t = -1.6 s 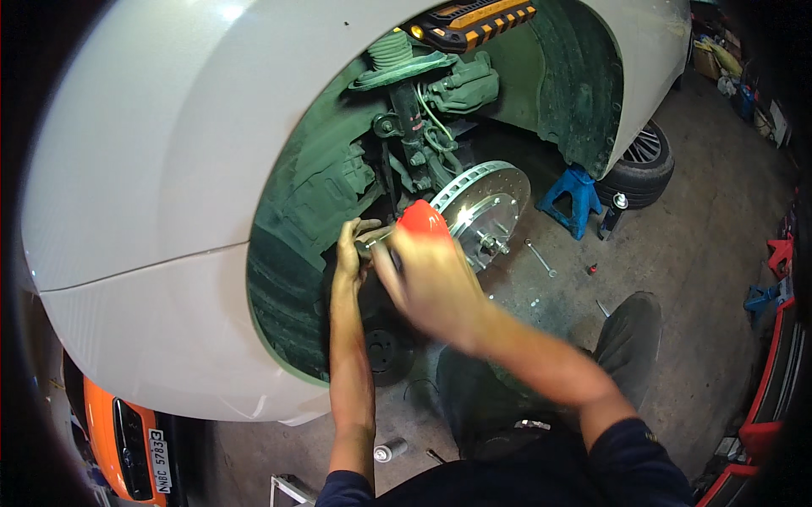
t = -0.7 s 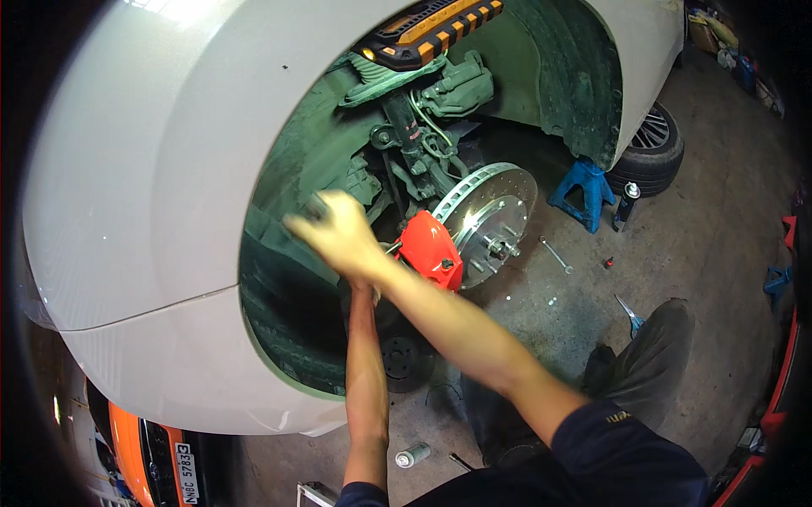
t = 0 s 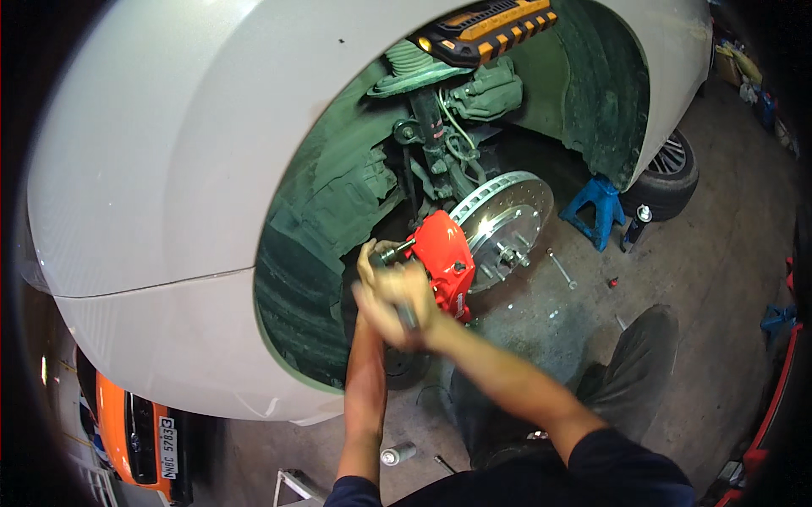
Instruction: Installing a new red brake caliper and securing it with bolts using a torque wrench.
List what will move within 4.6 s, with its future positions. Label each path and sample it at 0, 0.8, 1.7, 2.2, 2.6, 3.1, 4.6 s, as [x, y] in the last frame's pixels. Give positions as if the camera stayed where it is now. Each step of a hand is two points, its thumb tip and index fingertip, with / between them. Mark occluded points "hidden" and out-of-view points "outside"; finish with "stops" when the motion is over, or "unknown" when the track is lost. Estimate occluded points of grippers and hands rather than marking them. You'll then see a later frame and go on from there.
steel ratchet wrench: [398, 292] [372, 230] [349, 200] [352, 195] [351, 194] [346, 189] hidden
left hand: [353, 237]/[379, 234] [362, 241]/[380, 239] [354, 242]/[378, 241] [354, 226]/[378, 228] [363, 226]/[383, 233] [355, 224]/[374, 224] [378, 230]/[378, 231]
right hand: [365, 292]/[383, 294] [346, 234]/[361, 239] [322, 190]/[342, 194] [329, 180]/[344, 196] [322, 176]/[338, 190] [336, 171]/[341, 186] [345, 221]/[366, 247]

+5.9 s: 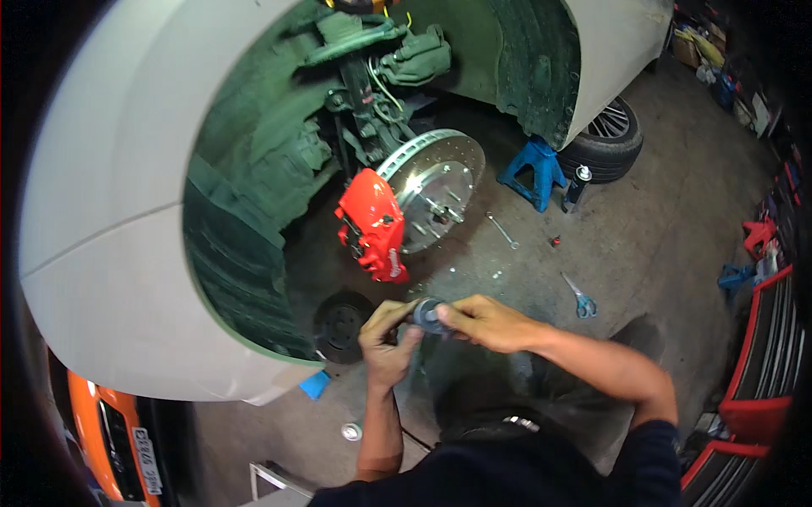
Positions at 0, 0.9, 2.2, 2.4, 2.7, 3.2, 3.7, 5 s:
steel ratchet wrench: [430, 317] [534, 351] hidden hidden [548, 360] stops
torque wrench with gold collar: hidden [435, 379] [462, 339] [447, 364] [446, 372] [387, 314] [374, 290] [366, 287]
hex bit socket: [414, 316] hidden hidden hidden hidden [327, 240] [342, 204] hidden
left hand: [424, 329]/[417, 301] [451, 406]/[441, 400] [464, 334]/[419, 307] [445, 378]/[403, 364] [460, 400]/[423, 382] [315, 246]/[322, 247] [333, 201]/[338, 203] [348, 195]/[335, 215]
right hand: [437, 311]/[452, 337] [528, 352]/[539, 349] [476, 369]/[487, 367] [465, 382]/[474, 377] [449, 382]/[456, 381] [444, 349]/[457, 338] [415, 354]/[431, 345] [401, 358]/[414, 357]

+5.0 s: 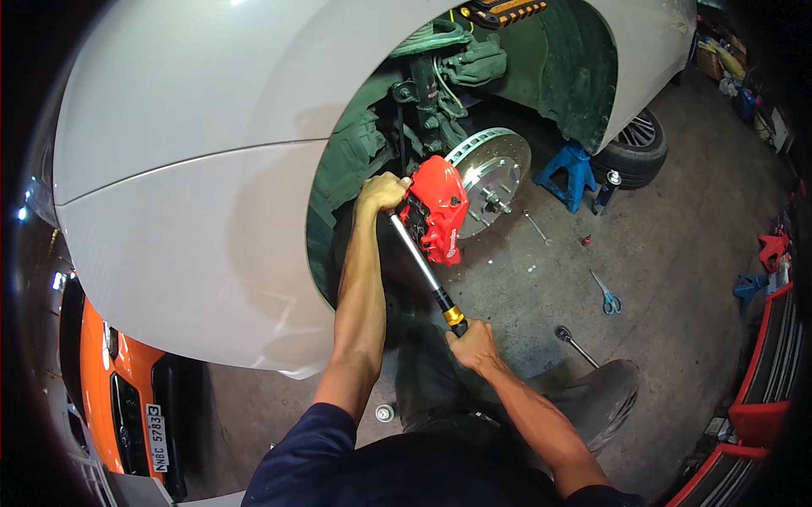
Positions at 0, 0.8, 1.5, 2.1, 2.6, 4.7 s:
torque wrench with gold collar: [422, 265] [417, 267] [417, 263] [430, 261] [419, 268] [407, 278]
left hand: [409, 179]/[394, 198] [407, 180]/[397, 190] [408, 177]/[392, 191] [402, 173]/[396, 191] [407, 188]/[397, 210] [385, 185]/[368, 201]
right hand: [451, 334]/[461, 334] [437, 323]/[446, 321] [439, 325]/[448, 320] [466, 333]/[479, 322] [457, 337]/[468, 333] [449, 343]/[455, 341]

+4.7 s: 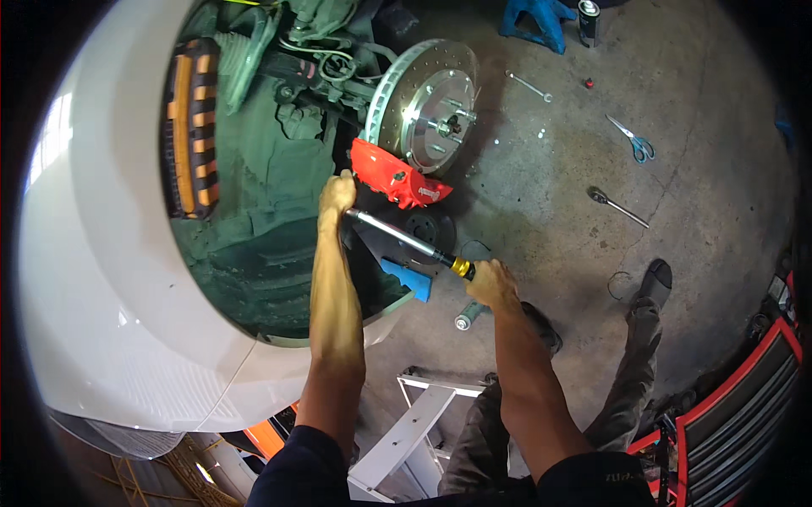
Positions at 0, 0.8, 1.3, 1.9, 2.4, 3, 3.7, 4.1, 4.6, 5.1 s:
torque wrench with gold collar: [409, 240] [406, 237] [415, 244] [462, 242] [470, 230] [467, 220] [458, 233] [457, 228] [457, 233] [455, 236]
hex bit socket: hidden hidden [356, 178] [413, 197] [412, 190] hidden hidden hidden hidden hidden
left hand: [341, 168]/[341, 184] [341, 172]/[339, 185] [344, 174]/[355, 191] [408, 198]/[410, 212] [398, 194]/[404, 192] [407, 184]/[404, 184] [383, 177]/[407, 184] [395, 181]/[407, 183] [393, 186]/[406, 189] [392, 191]/[404, 194]
right hand: [470, 279]/[477, 270] [467, 272]/[476, 267] [467, 291]/[479, 270] [504, 277]/[508, 258] [510, 257]/[515, 249] [506, 247]/[511, 243] [490, 277]/[502, 269] [490, 270]/[500, 264] [493, 270]/[507, 265] [490, 269]/[501, 261]

